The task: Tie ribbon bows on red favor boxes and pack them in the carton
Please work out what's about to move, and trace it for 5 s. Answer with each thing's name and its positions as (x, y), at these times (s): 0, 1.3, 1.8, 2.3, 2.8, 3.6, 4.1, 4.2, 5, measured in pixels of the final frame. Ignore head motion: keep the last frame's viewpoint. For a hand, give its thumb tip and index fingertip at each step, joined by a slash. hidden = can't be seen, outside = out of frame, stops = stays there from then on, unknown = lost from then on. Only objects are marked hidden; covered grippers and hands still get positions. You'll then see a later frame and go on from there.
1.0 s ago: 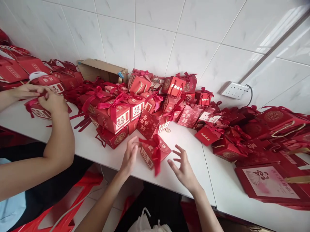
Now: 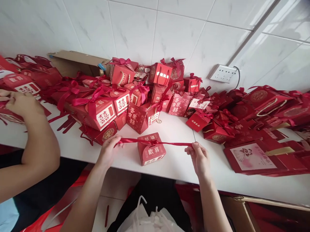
small red favor box with ribbon: (151, 149) (171, 157) (161, 152) (165, 157) (166, 157) (167, 159) (166, 162) stops
left hand: (122, 137)/(120, 143) (132, 94)/(127, 117) (159, 143)/(161, 143) (163, 149)/(162, 152) (162, 148)/(162, 151) (162, 150)/(164, 152) (164, 154)/(164, 155) stops
right hand: (192, 143)/(193, 153) (283, 105)/(249, 137) (165, 146)/(164, 149) (168, 151)/(166, 155) (168, 151)/(167, 155) (170, 154)/(168, 155) (170, 154)/(167, 157) stops

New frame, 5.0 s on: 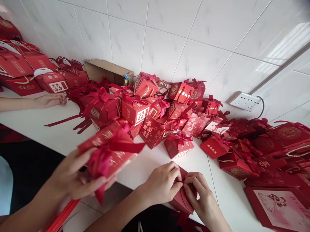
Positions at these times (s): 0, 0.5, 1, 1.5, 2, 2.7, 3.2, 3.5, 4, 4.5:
small red favor box with ribbon: (183, 192) (183, 193) (184, 194) (184, 194) (192, 194) (196, 197) (199, 197) (200, 198) (196, 195) (201, 197)
left hand: (180, 182)/(179, 183) (179, 183)/(180, 183) (180, 183)/(181, 183) (178, 179)/(178, 182) (181, 177)/(181, 180) (185, 177)/(184, 181) (183, 175)/(187, 180) (188, 176)/(192, 179) (190, 186)/(191, 190) (190, 170)/(190, 180)
right hand: (186, 183)/(183, 187) (186, 184)/(183, 187) (187, 186)/(185, 189) (188, 186)/(185, 189) (192, 186)/(191, 189) (198, 191)/(196, 193) (200, 192)/(198, 193) (198, 197)/(196, 195) (200, 195)/(199, 197) (206, 196)/(204, 201)

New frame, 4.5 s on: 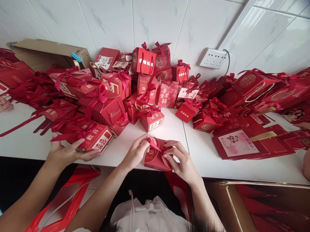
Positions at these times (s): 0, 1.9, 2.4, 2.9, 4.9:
small red favor box with ribbon: (158, 155) (158, 156) (157, 158) (158, 157) (152, 161)
left hand: (150, 138)/(153, 145) (101, 97)/(107, 89) (91, 96)/(104, 101) (130, 129)/(129, 141) (119, 127)/(130, 129)
right hand: (166, 154)/(164, 158) (169, 154)/(170, 156) (202, 160)/(193, 158) (224, 162)/(223, 163) unknown

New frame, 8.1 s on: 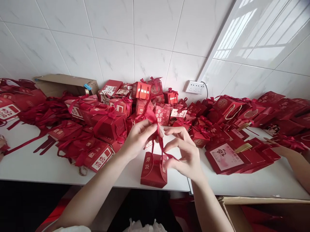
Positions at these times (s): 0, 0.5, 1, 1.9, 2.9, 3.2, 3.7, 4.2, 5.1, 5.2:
small red favor box with ribbon: (154, 170) (160, 169) (162, 171) (158, 170) (158, 171) (159, 169) stops
left hand: (161, 124)/(161, 131) (173, 140)/(179, 143) (173, 139)/(173, 141) (122, 146)/(118, 151) unknown
right hand: (167, 156)/(168, 153) (167, 145)/(172, 142) (170, 146)/(171, 144) (207, 168)/(205, 167) (209, 176)/(210, 184) (189, 168)/(188, 166) (174, 161)/(172, 175) (174, 164)/(169, 178) (177, 169)/(174, 173) (181, 170)/(176, 174)

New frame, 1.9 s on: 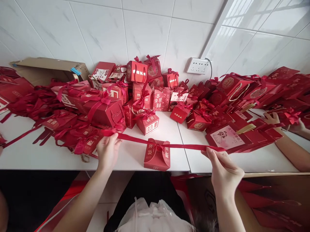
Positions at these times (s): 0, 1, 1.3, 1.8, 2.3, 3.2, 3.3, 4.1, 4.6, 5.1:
right hand: (207, 150)/(205, 150) (209, 158)/(209, 164) (189, 151)/(187, 149) (174, 146)/(172, 159) (173, 149)/(169, 162) (176, 153)/(174, 157) (180, 154)/(176, 158) (168, 151)/(174, 155) (169, 151)/(173, 154) (166, 153)/(169, 159)

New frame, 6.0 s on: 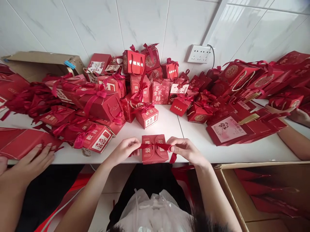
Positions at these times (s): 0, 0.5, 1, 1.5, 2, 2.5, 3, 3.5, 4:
left hand: (142, 144)/(138, 150) (141, 150)/(142, 150) (144, 143)/(144, 145) (141, 142)/(142, 146) (151, 134)/(151, 133) (146, 142)/(150, 142) (150, 141)/(149, 143) (150, 140)/(150, 141) (151, 140)/(150, 138)
right hand: (169, 148)/(169, 151) (156, 141)/(151, 141) (154, 141)/(154, 138) (153, 140)/(151, 141) (152, 142)/(157, 139) (153, 140)/(157, 141) (154, 141)/(156, 143) (155, 139)/(157, 141) (157, 146)/(155, 144)

